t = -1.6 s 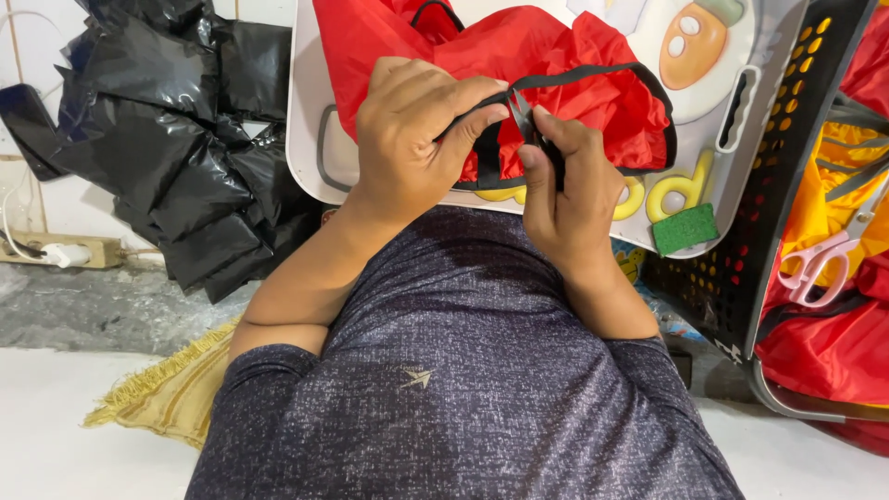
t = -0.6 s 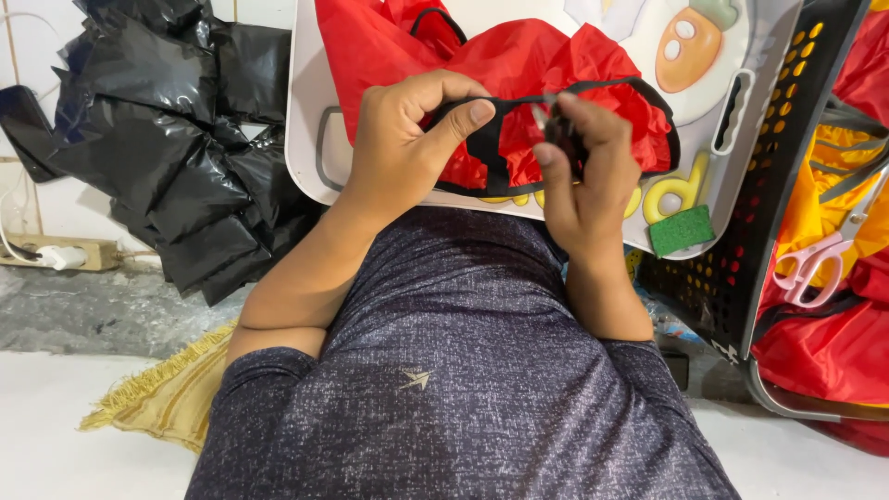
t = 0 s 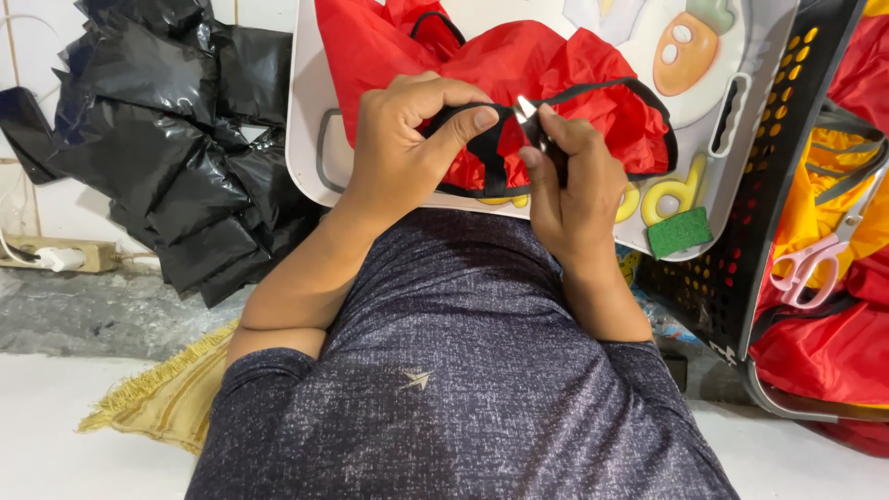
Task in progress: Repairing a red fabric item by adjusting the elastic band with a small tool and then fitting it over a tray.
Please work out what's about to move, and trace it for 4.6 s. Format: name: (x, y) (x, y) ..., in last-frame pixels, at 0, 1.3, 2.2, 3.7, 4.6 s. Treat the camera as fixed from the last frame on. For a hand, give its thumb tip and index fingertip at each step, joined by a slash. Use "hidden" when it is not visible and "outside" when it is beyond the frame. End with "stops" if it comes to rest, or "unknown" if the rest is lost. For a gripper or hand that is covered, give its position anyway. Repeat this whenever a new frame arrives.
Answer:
red fabric cover with black trim: (511, 76) (536, 94) (528, 65) (509, 54) (505, 57)
small black thread snips: (538, 132) (611, 206) (562, 205) (567, 136) (546, 132)
left hand: (499, 120)/(489, 113) (467, 108)/(494, 122) (510, 97)/(487, 109) (504, 104)/(481, 79) (503, 107)/(479, 97)
right hand: (527, 147)/(547, 117) (623, 127)/(599, 122) (564, 131)/(553, 135) (550, 150)/(583, 118) (540, 141)/(563, 122)

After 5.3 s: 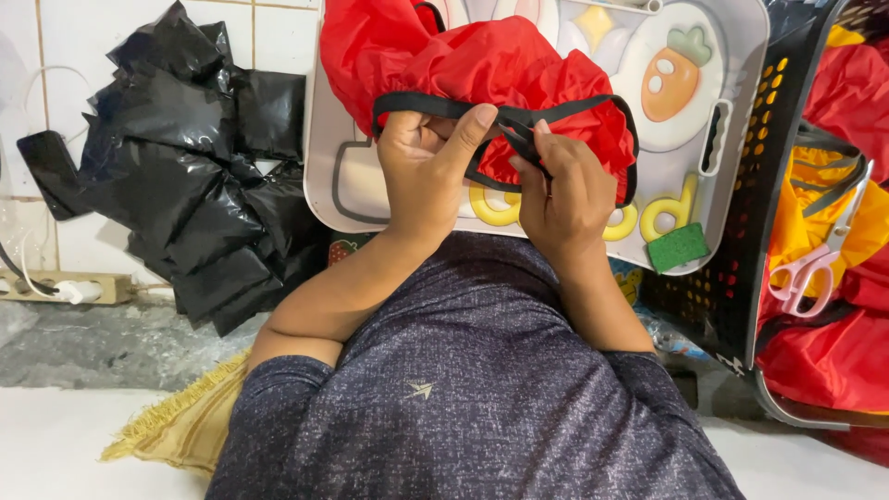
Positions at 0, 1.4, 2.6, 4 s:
red fabric cover with black trim: (486, 78) (487, 82) (521, 72) (518, 79)
small black thread snips: (528, 147) (583, 162) (552, 155) (572, 185)
left hand: (487, 120)/(468, 103) (489, 125)/(477, 114) (525, 135)/(520, 113) (546, 157)/(551, 144)
right hand: (521, 153)/(538, 136) (550, 157)/(592, 136) (539, 160)/(564, 134) (534, 159)/(552, 144)

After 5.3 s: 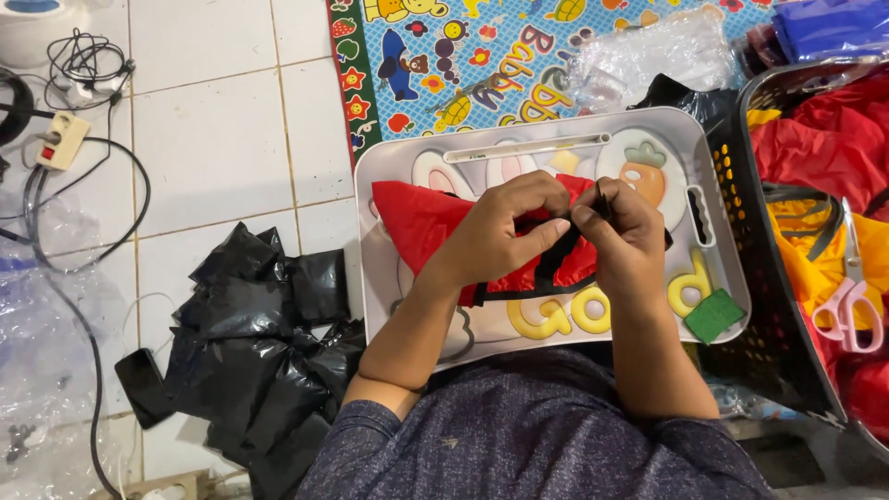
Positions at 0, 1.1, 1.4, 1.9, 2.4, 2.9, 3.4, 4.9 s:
red fabric cover with black trim: (507, 257) (502, 231) (510, 229) (510, 231) (508, 231) (507, 234) (508, 235) (522, 223)
small black thread snips: (601, 204) (606, 197) (571, 211) (570, 208) (577, 208) (571, 209) (573, 212) (580, 203)
left hand: (565, 226)/(570, 224) (511, 191)/(525, 197) (517, 190)/(535, 194) (523, 192)/(540, 195) (515, 184)/(535, 194) (515, 182)/(534, 196) (516, 183)/(534, 196) (528, 178)/(548, 183)
right hand: (575, 213)/(576, 212) (608, 214)/(611, 180) (558, 221)/(570, 189) (562, 217)/(574, 190) (568, 217)/(579, 186) (568, 219)/(574, 193) (566, 222)/(572, 196) (574, 210)/(574, 192)

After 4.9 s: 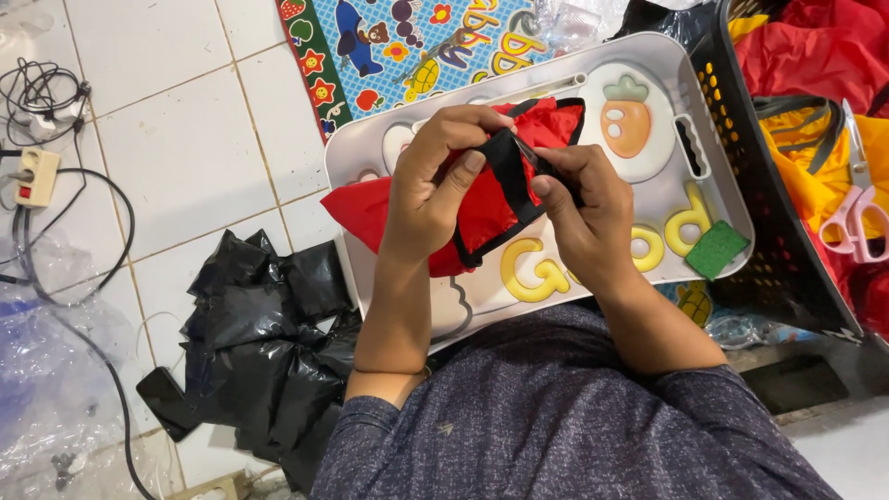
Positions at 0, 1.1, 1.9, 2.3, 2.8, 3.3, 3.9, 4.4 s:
red fabric cover with black trim: (479, 197) (479, 197) (481, 205) (480, 210) (474, 215) (471, 215) (471, 222) (469, 222)
small black thread snips: (542, 165) (544, 161) (555, 156) (546, 169) (552, 171) (540, 181) stops
left hand: (477, 148)/(499, 150) (480, 148)/(505, 148) (483, 151)/(504, 158) (481, 150)/(506, 159) (475, 155)/(496, 160) (470, 157)/(489, 163) (472, 163)/(493, 167) (474, 164)/(495, 169)
right hand: (537, 173)/(535, 154) (543, 176)/(544, 152) (558, 170)/(552, 149) (540, 183)/(542, 151) (546, 176)/(550, 148) (535, 191)/(540, 160) (534, 193)/(537, 165) (537, 196)/(539, 168)

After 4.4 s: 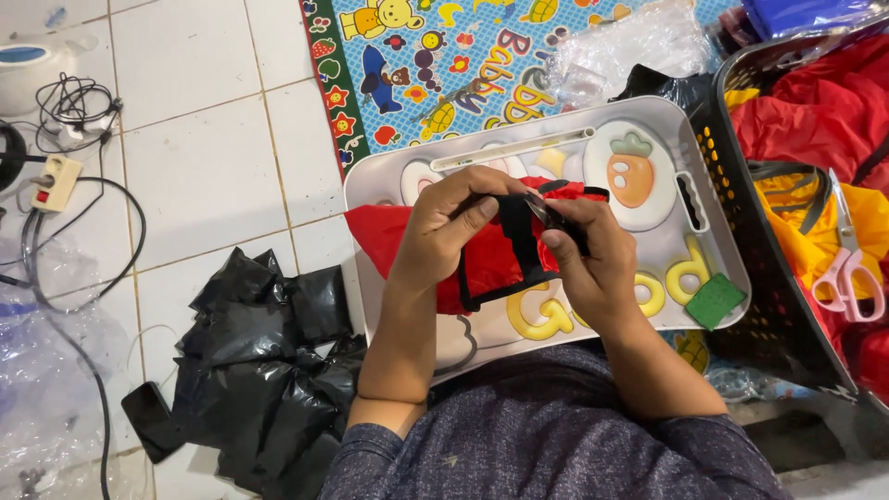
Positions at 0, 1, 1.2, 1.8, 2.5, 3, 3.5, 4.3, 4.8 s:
red fabric cover with black trim: (486, 250) (483, 247) (484, 250) (492, 236) (491, 243) (493, 245) (489, 243) (497, 233) (504, 230)
small black thread snips: (551, 217) (569, 216) (565, 213) (559, 203) (547, 207) (570, 204) (579, 203) (552, 204) (546, 202)
left hand: (494, 196)/(514, 202) (489, 189)/(502, 203) (496, 194)/(499, 204) (507, 186)/(510, 181) (516, 193)/(516, 187) (518, 192)/(521, 187) (528, 205)/(519, 201) (502, 182)/(515, 178) (516, 190)/(523, 182)
right hand: (550, 230)/(552, 205) (567, 223)/(565, 203) (565, 220)/(562, 200) (556, 212)/(565, 188) (540, 214)/(546, 192) (568, 213)/(573, 181) (563, 208)/(569, 176) (539, 213)/(551, 182) (539, 211)/(549, 181)

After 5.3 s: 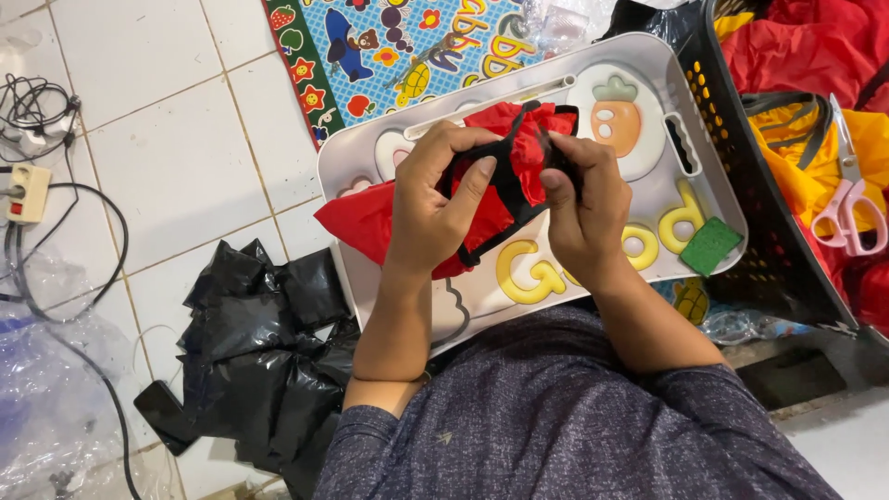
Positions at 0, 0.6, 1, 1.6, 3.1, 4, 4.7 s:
red fabric cover with black trim: (482, 201) (483, 203) (482, 202) (482, 203) (491, 195) (499, 196) (500, 198)
small black thread snips: (556, 160) (537, 163) (533, 166) (527, 166) (602, 153) (607, 141) (575, 163)
left hand: (490, 154)/(501, 141) (493, 157)/(507, 142) (495, 154)/(508, 139) (490, 153)/(503, 144) (509, 169)/(523, 166) (516, 179)/(516, 159) (516, 168)/(526, 157)
right hand: (552, 168)/(553, 135) (531, 175)/(537, 142) (526, 179)/(540, 140) (519, 176)/(532, 140) (552, 161)/(555, 156) (606, 147)/(573, 121) (560, 163)/(564, 142)

